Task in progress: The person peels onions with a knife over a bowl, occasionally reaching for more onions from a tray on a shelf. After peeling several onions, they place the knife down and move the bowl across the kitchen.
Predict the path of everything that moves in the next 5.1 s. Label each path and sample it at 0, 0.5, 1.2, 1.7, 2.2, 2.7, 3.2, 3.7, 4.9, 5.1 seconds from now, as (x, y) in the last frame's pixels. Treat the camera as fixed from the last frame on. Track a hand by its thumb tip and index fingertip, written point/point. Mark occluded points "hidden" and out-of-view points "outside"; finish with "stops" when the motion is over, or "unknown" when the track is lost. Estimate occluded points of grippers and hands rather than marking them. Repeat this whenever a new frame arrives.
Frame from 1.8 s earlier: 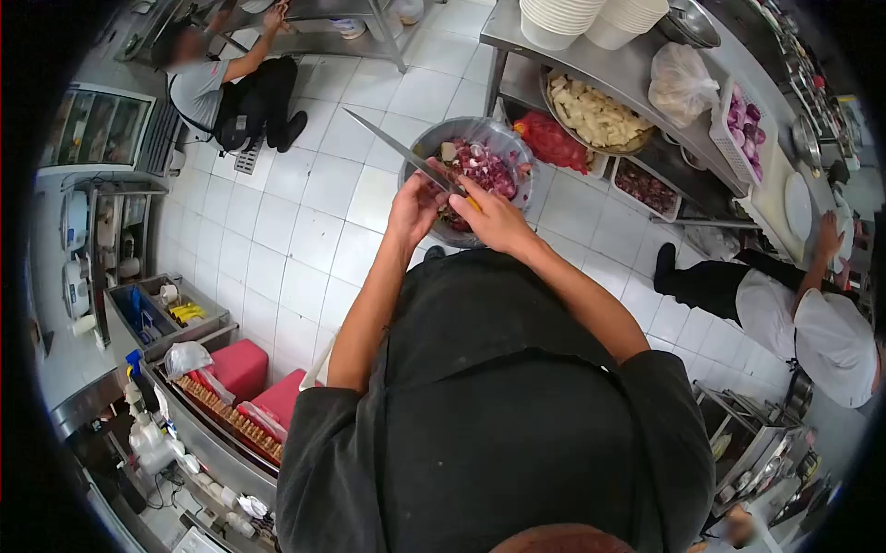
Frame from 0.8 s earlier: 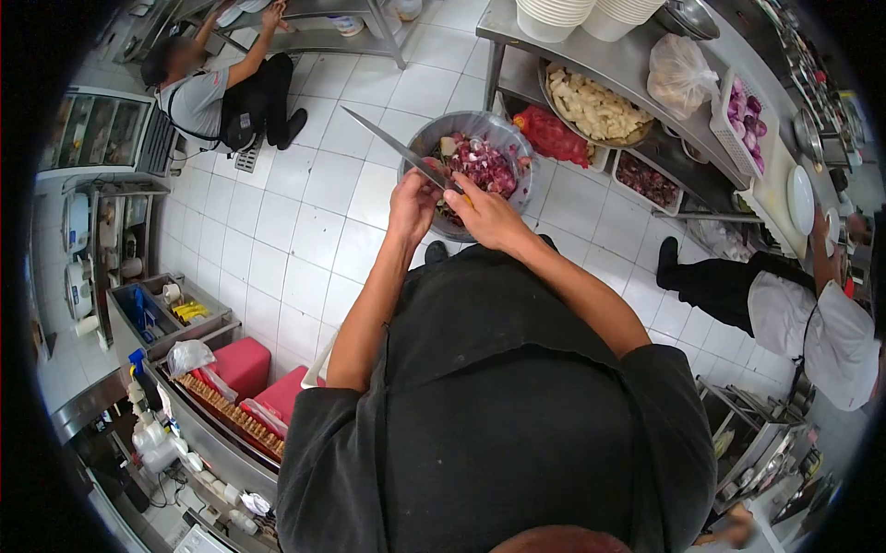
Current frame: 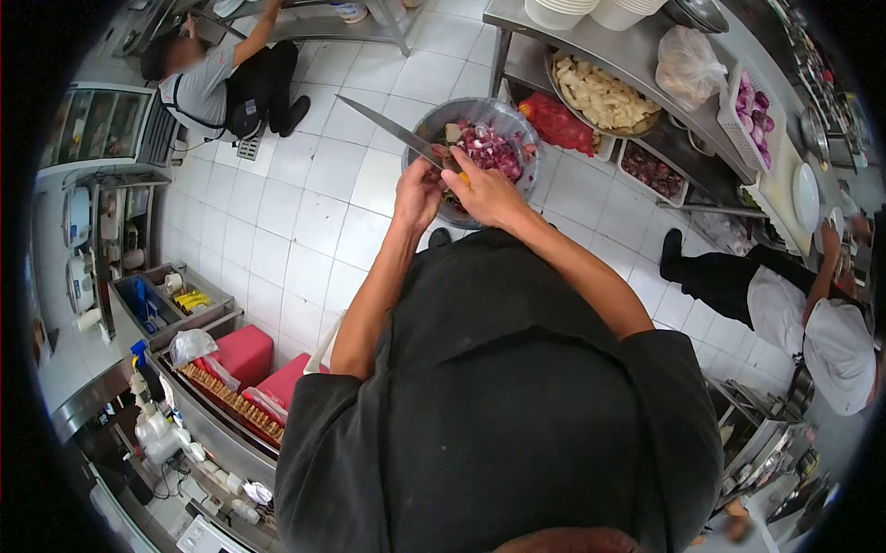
long knife with yellow handle: (418, 145) (445, 137) (454, 141) (472, 135) (443, 119) (410, 141) (422, 145) (445, 144) (405, 157) (408, 154)
red onion: (436, 158) (441, 160) (419, 164) (419, 166) (421, 158) (426, 153) (425, 165) (411, 181) (422, 154) (424, 152)
left hand: (431, 161)/(442, 153) (427, 156)/(441, 149) (414, 164)/(421, 154) (418, 163)/(421, 154) (419, 158)/(424, 150) (426, 156)/(430, 153) (430, 164)/(431, 153) (410, 185)/(409, 166) (416, 164)/(421, 155) (418, 165)/(419, 153)
right hand: (449, 174)/(460, 150) (459, 144)/(453, 149) (460, 135)/(459, 149) (456, 137)/(460, 155) (464, 148)/(471, 130) (440, 167)/(449, 135) (441, 159)/(440, 147) (455, 145)/(469, 173) (435, 181)/(444, 150) (437, 178)/(444, 147)

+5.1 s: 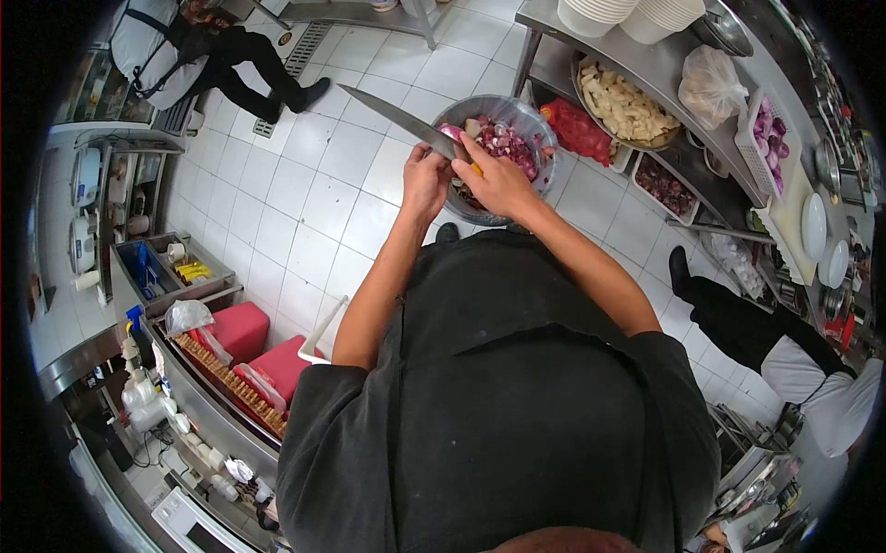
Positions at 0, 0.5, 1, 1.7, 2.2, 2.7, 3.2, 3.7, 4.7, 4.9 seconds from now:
long knife with yellow handle: (432, 138) (435, 136) (481, 123) (478, 125) (465, 135) (461, 137) (472, 145) (469, 142) (412, 144) (412, 144)
red onion: (447, 140) (439, 150) (440, 147) (435, 143) (441, 146) (429, 158) (429, 162) (424, 157) (430, 150) (431, 149)
left hand: (440, 151)/(441, 140) (442, 155)/(437, 144) (435, 155)/(437, 137) (432, 146)/(432, 135) (439, 150)/(438, 137) (419, 149)/(431, 144) (420, 160)/(432, 149) (415, 156)/(432, 146) (421, 147)/(435, 139) (423, 149)/(436, 139)
right hand: (459, 165)/(468, 136) (461, 158)/(460, 138) (487, 120)/(492, 144) (489, 121)/(493, 157) (476, 132)/(481, 166) (471, 134)/(480, 169) (475, 145)/(470, 151) (472, 141)/(468, 147) (445, 169)/(444, 140) (445, 169)/(444, 143)

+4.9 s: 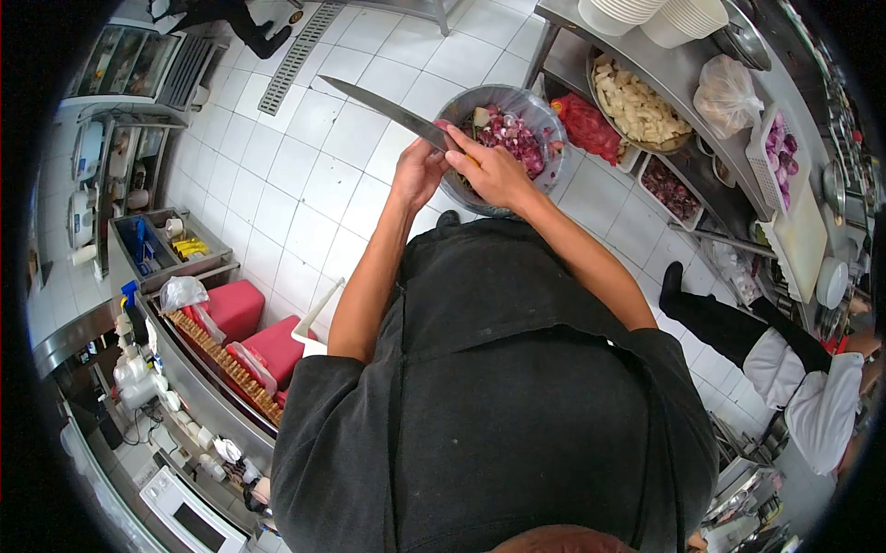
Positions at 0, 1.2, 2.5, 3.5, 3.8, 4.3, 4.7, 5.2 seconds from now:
long knife with yellow handle: (422, 129) (477, 130) (432, 131) (475, 124) (450, 121) (427, 133) (429, 131) (465, 119)
right hand: (455, 157)/(455, 130) (481, 129)/(476, 133) (458, 156)/(464, 130) (482, 126)/(477, 125) (468, 141)/(469, 123) (457, 156)/(460, 133) (454, 150)/(458, 134) (476, 129)/(479, 121)

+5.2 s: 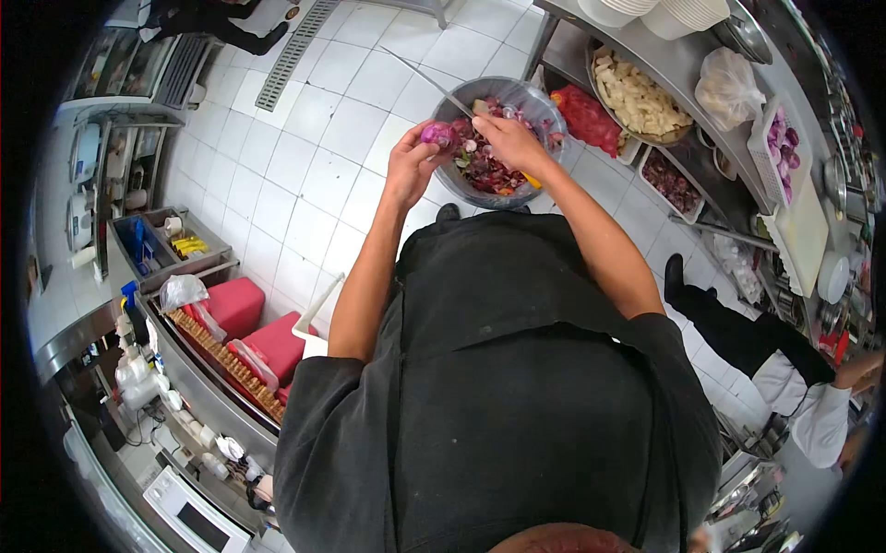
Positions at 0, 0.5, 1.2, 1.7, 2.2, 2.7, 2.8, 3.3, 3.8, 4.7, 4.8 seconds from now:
long knife with yellow handle: (464, 111) (445, 113) (449, 119) (472, 118) (473, 118) (422, 120) (421, 119) (426, 121) (463, 114) (455, 116) (439, 116)
right hand: (475, 121)/(478, 113) (462, 128)/(469, 118) (463, 131)/(461, 136) (474, 115)/(472, 133) (474, 117)/(475, 134) (448, 144)/(458, 119) (448, 143)/(457, 114) (445, 136)/(445, 112) (465, 113)/(461, 131) (463, 123)/(468, 121) (455, 135)/(465, 116)

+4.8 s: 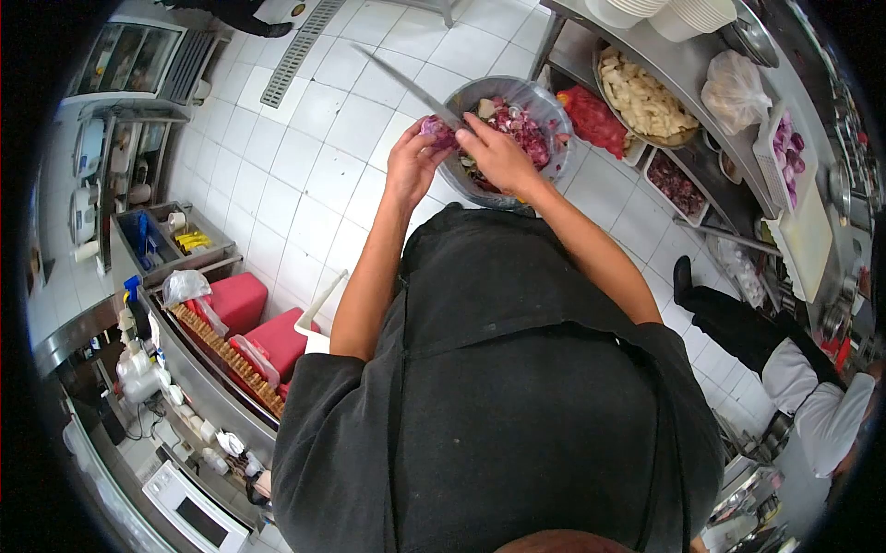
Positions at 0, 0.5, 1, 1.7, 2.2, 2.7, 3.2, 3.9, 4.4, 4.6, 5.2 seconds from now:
long knife with yellow handle: (446, 115) (422, 124) (429, 121) (468, 115) (478, 119) (421, 129) (447, 129) (473, 116) (478, 116) (474, 113) (459, 114)
left hand: (429, 135)/(433, 119) (438, 133)/(435, 117) (436, 136)/(436, 121) (427, 145)/(429, 127) (440, 144)/(437, 125) (440, 140)/(441, 128) (442, 143)/(442, 129) (409, 140)/(416, 123) (410, 137)/(435, 126) (416, 135)/(441, 126) (413, 121)/(445, 124)
right hand: (462, 134)/(472, 115) (453, 150)/(463, 117) (456, 143)/(455, 123) (476, 118)/(474, 119) (480, 119)/(480, 130) (456, 157)/(462, 125) (463, 138)/(461, 147) (479, 115)/(481, 137) (487, 115)/(491, 143) (490, 110)/(492, 146) (478, 117)/(487, 156)

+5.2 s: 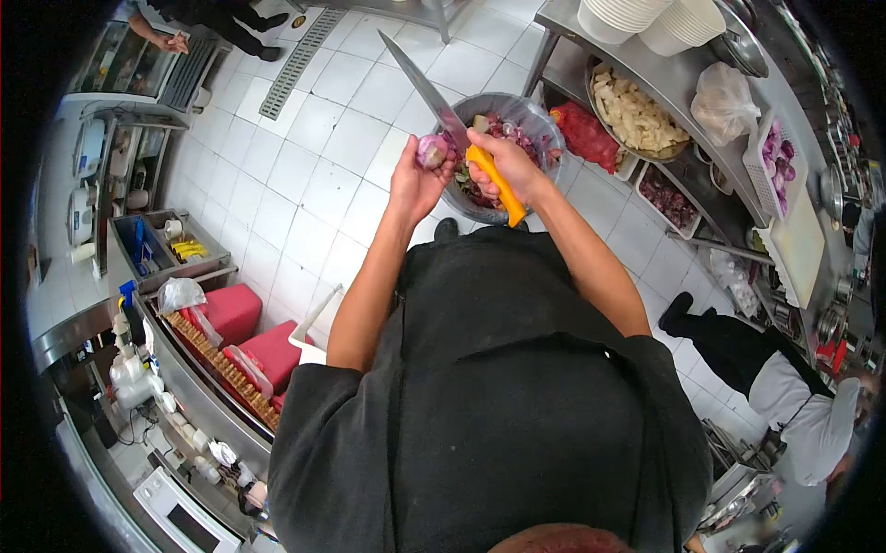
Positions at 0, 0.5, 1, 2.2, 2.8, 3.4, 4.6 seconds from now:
long knife with yellow handle: (454, 130) (479, 134) (494, 153) (676, 286) (679, 299) (692, 240) (669, 228)
red onion: (432, 151) (399, 169) (377, 197) (766, 159) (784, 147) (790, 151) hidden
left hand: (410, 136)/(440, 140) (381, 158)/(407, 160) (362, 183)/(384, 186) (783, 191)/(784, 163) (800, 162)/(798, 135) (733, 178)/(735, 166) (618, 190)/(617, 182)
right hand: (472, 133)/(481, 171) (478, 133)/(481, 146) (480, 157)/(495, 169) (678, 278)/(678, 270) (679, 298)/(673, 298) (691, 237)/(687, 238) (668, 225)/(667, 223)

